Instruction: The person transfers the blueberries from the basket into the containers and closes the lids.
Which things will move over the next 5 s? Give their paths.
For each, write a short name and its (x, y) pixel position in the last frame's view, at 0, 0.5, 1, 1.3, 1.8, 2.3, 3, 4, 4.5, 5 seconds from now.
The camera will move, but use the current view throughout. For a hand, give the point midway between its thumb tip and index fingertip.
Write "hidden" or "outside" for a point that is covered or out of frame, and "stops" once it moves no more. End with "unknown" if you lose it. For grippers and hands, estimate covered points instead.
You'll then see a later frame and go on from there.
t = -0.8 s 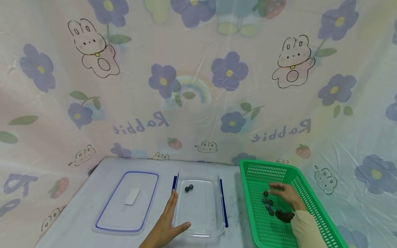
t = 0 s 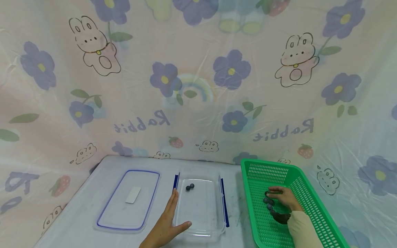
dark blueberry: (267, 194) (267, 193) (268, 190) (268, 184) (270, 178) (267, 177) (259, 173) (223, 168) (205, 169) (196, 174)
right hand: (271, 193) (270, 195) (271, 191) (271, 185) (273, 179) (270, 178) (262, 174) (225, 170) (207, 172) (197, 176)

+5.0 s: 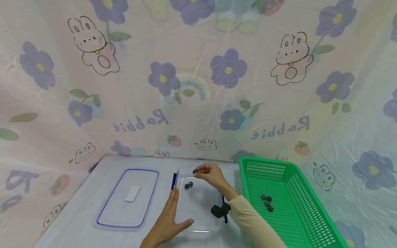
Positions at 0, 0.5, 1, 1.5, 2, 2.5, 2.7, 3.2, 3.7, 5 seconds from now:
dark blueberry: (195, 172) (193, 173) (192, 179) (192, 185) (191, 188) stops
right hand: (196, 174) (194, 175) (194, 181) (194, 188) (193, 191) (194, 191) (194, 190) (193, 183) (194, 178) (217, 174)

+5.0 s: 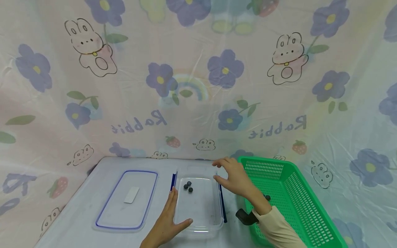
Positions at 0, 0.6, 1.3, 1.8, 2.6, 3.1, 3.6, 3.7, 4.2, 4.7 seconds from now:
right hand: (215, 173) (248, 167) (269, 170) (269, 179) (273, 193) (274, 197) (271, 199) (271, 199) (271, 199) (271, 194)

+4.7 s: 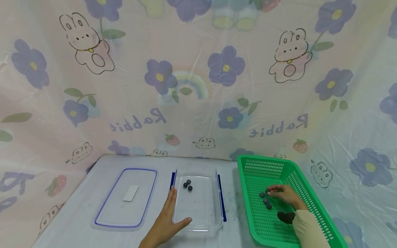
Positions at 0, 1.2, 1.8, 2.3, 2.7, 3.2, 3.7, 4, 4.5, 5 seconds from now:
dark blueberry: (267, 191) (272, 177) (268, 172) (255, 166) (239, 167) (219, 167) (202, 166) (196, 168) (189, 173) (188, 174)
right hand: (271, 193) (275, 177) (271, 172) (259, 168) (242, 168) (222, 168) (204, 167) (198, 170) (191, 173) (189, 176)

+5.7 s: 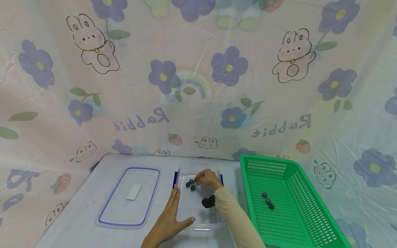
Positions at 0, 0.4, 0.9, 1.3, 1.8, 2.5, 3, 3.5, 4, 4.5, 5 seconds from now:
right hand: (197, 183) (197, 185) (197, 187) (197, 185) (196, 182) (195, 178) (201, 178) (210, 176) (225, 174) (252, 171) (261, 176)

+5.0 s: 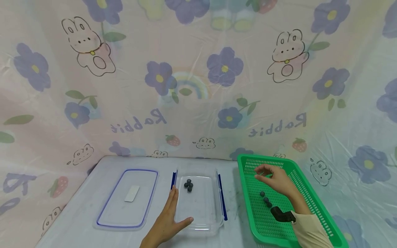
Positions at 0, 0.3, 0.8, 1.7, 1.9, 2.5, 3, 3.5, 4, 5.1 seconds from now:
dark blueberry: (262, 194) (262, 194) (262, 194) (263, 195) (263, 194) (262, 194) (262, 192) (260, 187) (259, 180) (259, 173)
right hand: (258, 175) (262, 179) (266, 185) (266, 194) (267, 195) (266, 195) (265, 192) (262, 187) (261, 182) (261, 175)

